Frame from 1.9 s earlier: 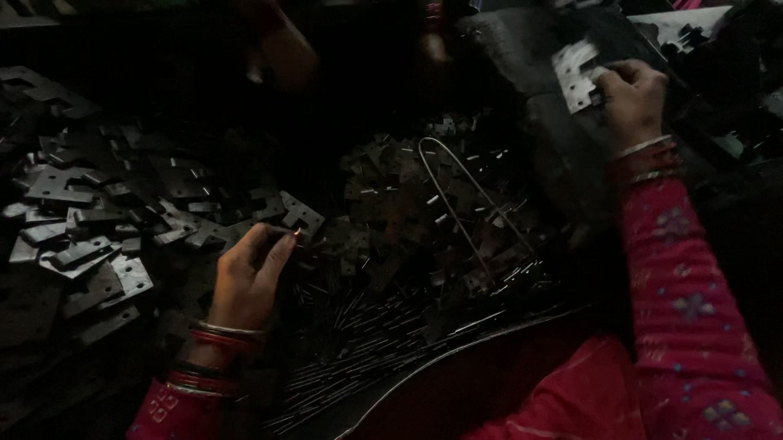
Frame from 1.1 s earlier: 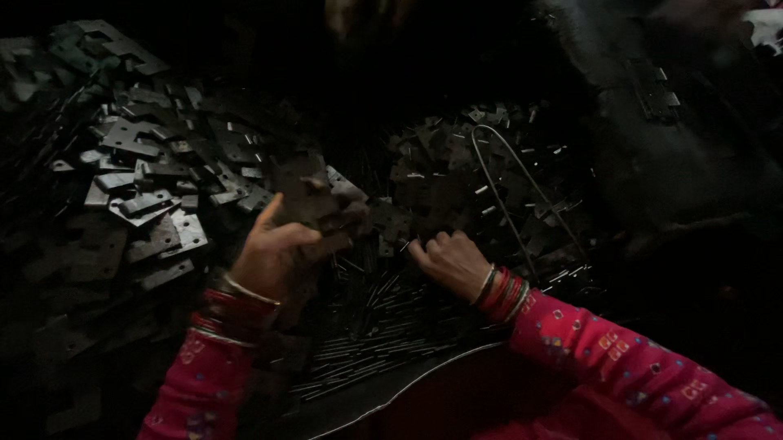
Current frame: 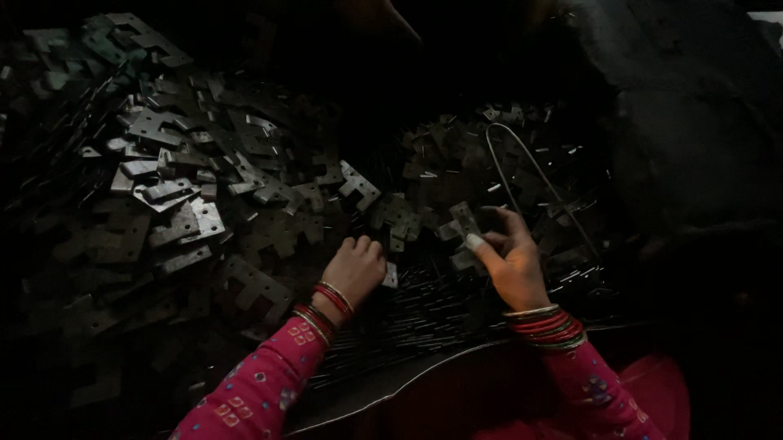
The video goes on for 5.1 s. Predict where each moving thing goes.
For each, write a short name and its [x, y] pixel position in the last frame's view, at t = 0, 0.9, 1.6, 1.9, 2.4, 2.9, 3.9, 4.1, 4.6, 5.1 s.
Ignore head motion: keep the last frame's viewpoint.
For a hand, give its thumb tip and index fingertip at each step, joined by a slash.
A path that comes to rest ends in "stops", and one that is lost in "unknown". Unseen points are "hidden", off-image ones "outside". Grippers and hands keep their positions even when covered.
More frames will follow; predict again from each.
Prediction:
notched metal hinge leaf: [387, 273] [360, 255] [403, 254] [415, 250] [642, 93] [640, 102] stops
tabbed metal hinge leaf: [464, 235] [403, 236] [417, 246] [420, 246] [656, 88] hidden hidden hidden hidden hidden
notched metal hinge leaf: hidden hidden hidden hidden [336, 195] [271, 189] [300, 205] [304, 207] [352, 247] [390, 250]
tabbed metal hinge leaf: hidden hidden hidden hidden hidden hidden [430, 236] [425, 240] [380, 247] [406, 245]
left hand: [369, 265]/[369, 261] [360, 223]/[383, 230] [360, 232]/[339, 216] [295, 236]/[304, 216] [296, 184]/[302, 184] [264, 183]/[279, 172] [354, 259]/[351, 255] [333, 211]/[323, 203] [342, 208]/[376, 220] [382, 217]/[370, 220]
right hand: [473, 240]/[482, 213] [410, 241]/[411, 223] [419, 269]/[417, 258] [423, 264]/[421, 250] [651, 91]/[682, 80] [414, 231]/[432, 223] [435, 245]/[455, 239] [439, 236]/[450, 241] [375, 271]/[381, 252] [409, 264]/[405, 252]

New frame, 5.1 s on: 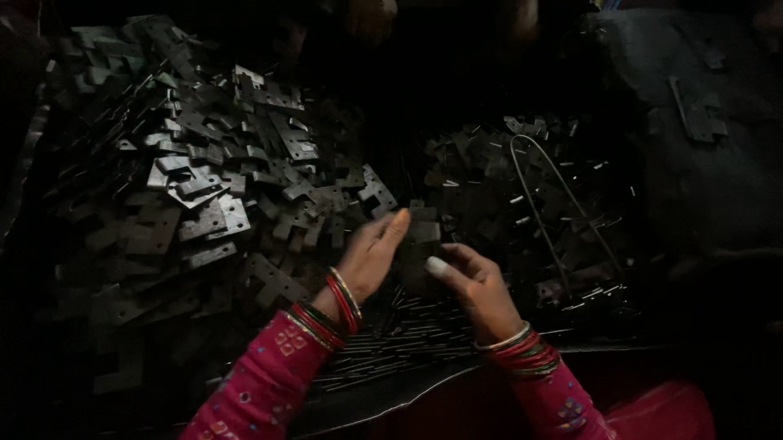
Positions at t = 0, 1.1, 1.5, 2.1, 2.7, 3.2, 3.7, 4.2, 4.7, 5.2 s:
notched metal hinge leaf: [420, 249] [638, 161] [750, 115] stops
notched metal hinge leaf: hidden [339, 191] [420, 252] [400, 268] [406, 261] [364, 226] [364, 255] [393, 262] [419, 258] [427, 251]
tabbed metal hinge leaf: hidden hidden hidden hidden [465, 253] [457, 243] [449, 251] [413, 256] [432, 250] [440, 244]
tabbed metal hinge leaf: hidden hidden [431, 212] [413, 233] stops
left hand: [408, 215]/[395, 217] [299, 203]/[305, 189] [409, 264]/[431, 244] [383, 288]/[383, 268] [385, 265]/[381, 265] [367, 229]/[357, 227] [377, 229]/[400, 237] [391, 222]/[421, 239] [333, 286]/[337, 275] [345, 244]/[325, 231]
right hand: [435, 265]/[430, 252] [735, 106]/[780, 98] [455, 215]/[472, 207] [417, 210]/[425, 197] [475, 278]/[481, 254] [467, 272]/[478, 251] [452, 248]/[454, 236] [423, 270]/[419, 262] [438, 269]/[433, 262] [442, 262]/[437, 257]

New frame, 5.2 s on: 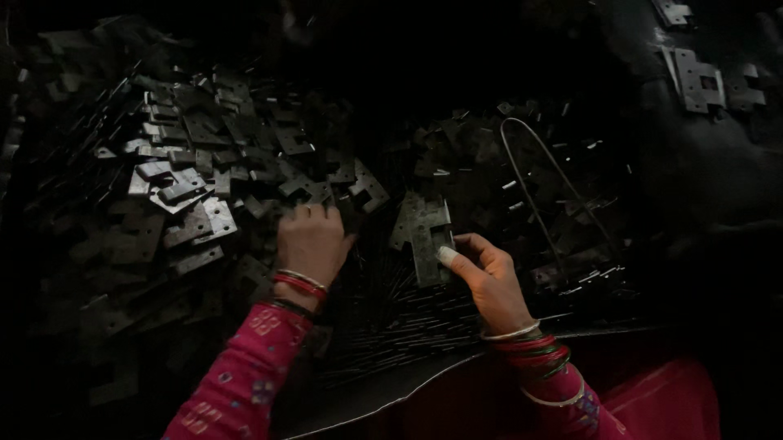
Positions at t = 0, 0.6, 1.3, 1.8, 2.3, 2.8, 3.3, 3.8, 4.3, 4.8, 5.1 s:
notched metal hinge leaf: [427, 241] [769, 99] outside hidden hidden hidden hidden hidden hidden hidden hidden
notched metal hinge leaf: hidden hidden [366, 206] [322, 190] [389, 248] [387, 263] [394, 248] [354, 226] [378, 239] [405, 247] [414, 242]
tabbed metal hinge leaf: [415, 219] [415, 219] [415, 219] [408, 221] [420, 244] [433, 269] [437, 268] [425, 223] [407, 239] [420, 241] [424, 240]
left hand: [346, 237]/[326, 224] [344, 244]/[329, 237] [374, 221]/[377, 193] [298, 186]/[298, 157] [372, 247]/[369, 248] [366, 260]/[365, 252] [379, 257]/[386, 243] [378, 215]/[382, 220] [376, 210]/[403, 221] [328, 220]/[305, 197] [311, 221]/[308, 212]
right hand: [443, 252]/[437, 248] [780, 126]/outside [519, 201]/[533, 189] [411, 241]/[421, 231] [470, 265]/[462, 256] [449, 279]/[453, 261] [441, 280]/[451, 259] [434, 221]/[439, 218] [422, 248]/[420, 242] [426, 259]/[423, 248] [422, 252]/[419, 244]

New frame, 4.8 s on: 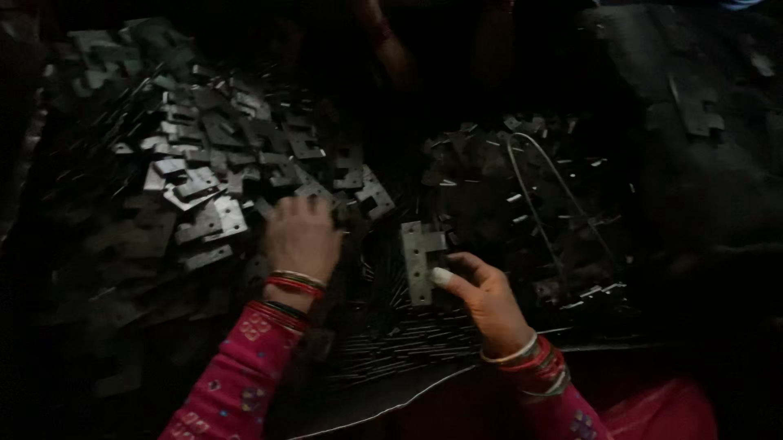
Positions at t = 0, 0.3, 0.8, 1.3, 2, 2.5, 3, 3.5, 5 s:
notched metal hinge leaf: [420, 262] [430, 258] outside [766, 139] hidden hidden hidden hidden hidden
notched metal hinge leaf: hidden hidden [337, 208] [352, 226] [400, 275] [393, 287] [361, 237] [394, 264] [407, 277]
tabbed metal hinge leaf: hidden hidden hidden hidden hidden [515, 259] [537, 284] [469, 296] [421, 269]
left hand: [339, 230]/[317, 207] [322, 230]/[319, 221] [298, 213]/[292, 201] [350, 244]/[373, 201] [387, 295]/[381, 281] [377, 308]/[370, 300] [374, 253]/[358, 244] [371, 283]/[368, 274] [320, 336]/[320, 337]
right hand: [439, 272]/[435, 261] [436, 266]/[432, 258] outside [576, 221]/[591, 206] [490, 254]/[499, 239] [517, 264]/[524, 244] [545, 291]/[553, 271] [485, 295]/[488, 279] [428, 288]/[426, 273]

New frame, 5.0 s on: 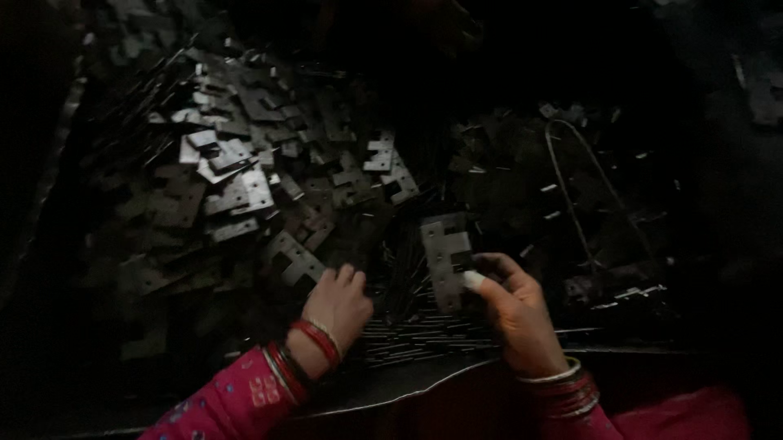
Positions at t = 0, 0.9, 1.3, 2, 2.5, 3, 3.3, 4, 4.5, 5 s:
notched metal hinge leaf: [444, 260] outside outside outside outside hidden hidden hidden hidden hidden
notched metal hinge leaf: hidden [319, 176] [328, 243] [443, 284] [425, 250] [385, 239] [418, 267] [470, 249] outside outside
tabbed metal hinge leaf: hidden hidden hidden [562, 256] [506, 273] [499, 261] [439, 256] [484, 244] outside hidden
notched metal hinge leaf: hidden hidden hidden hidden hidden hidden hidden hidden [418, 217] [421, 236]
left hand: [351, 311]/[350, 312] [305, 207]/[295, 180] [300, 215]/[326, 237] [416, 285]/[413, 281] [409, 273]/[400, 261] [398, 218]/[417, 227] [408, 216]/[450, 243] [382, 275]/[377, 274] [399, 209]/[405, 204] [413, 266]/[426, 238]
right hand: [467, 274]/[464, 258] outside [513, 283]/[524, 258] [593, 239]/[579, 234] [480, 293]/[505, 278] [504, 254]/[513, 229] [437, 274]/[446, 237] [483, 263]/[478, 243] outside outside

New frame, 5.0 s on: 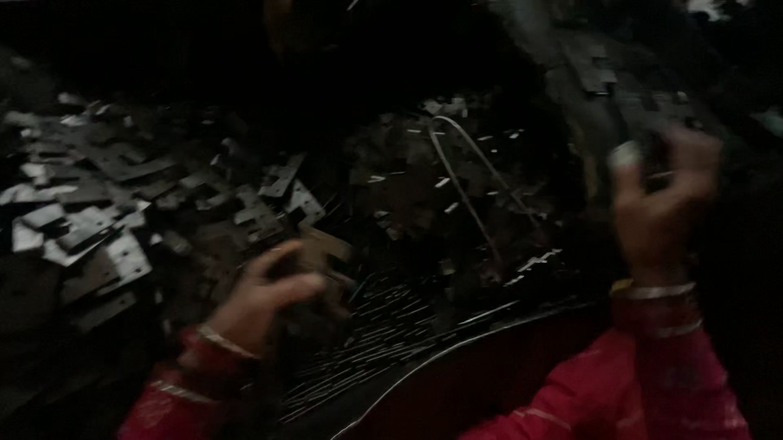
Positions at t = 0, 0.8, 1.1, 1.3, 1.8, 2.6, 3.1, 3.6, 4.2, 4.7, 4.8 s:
notched metal hinge leaf: [680, 90] [637, 127] [637, 127] [637, 127] hidden hidden hidden hidden hidden hidden hidden
notched metal hinge leaf: [321, 269] [363, 295] [368, 300] [337, 277] [298, 278] [345, 266] [381, 247] [585, 54] hidden hidden hidden
tabbed metal hinge leaf: hidden [403, 261] [389, 271] [382, 270] [370, 240] [358, 257] [396, 242] [600, 46] hidden hidden hidden
notched metal hinge leaf: [165, 352] [165, 352] [165, 352] [165, 352] [165, 352] [252, 316] [277, 306] [221, 230] [314, 305] [307, 284] [347, 295]
left hand: [320, 301]/[326, 270] [343, 313]/[350, 299] [348, 318]/[349, 307] [336, 303]/[335, 282] [305, 253]/[328, 260] [311, 257]/[321, 257] [273, 308]/[282, 276] [204, 227]/[206, 226] [321, 304]/[364, 276] [344, 290]/[335, 281] [350, 310]/[347, 298]
right hand: [623, 163]/[645, 147] [418, 293]/[420, 274] [411, 277]/[415, 259] [408, 270]/[411, 262] [382, 250]/[392, 248] [365, 282]/[360, 273] [398, 263]/[393, 255] [607, 47]/[631, 34] [436, 302]/[429, 293] [427, 322]/[409, 304] [434, 322]/[420, 312]

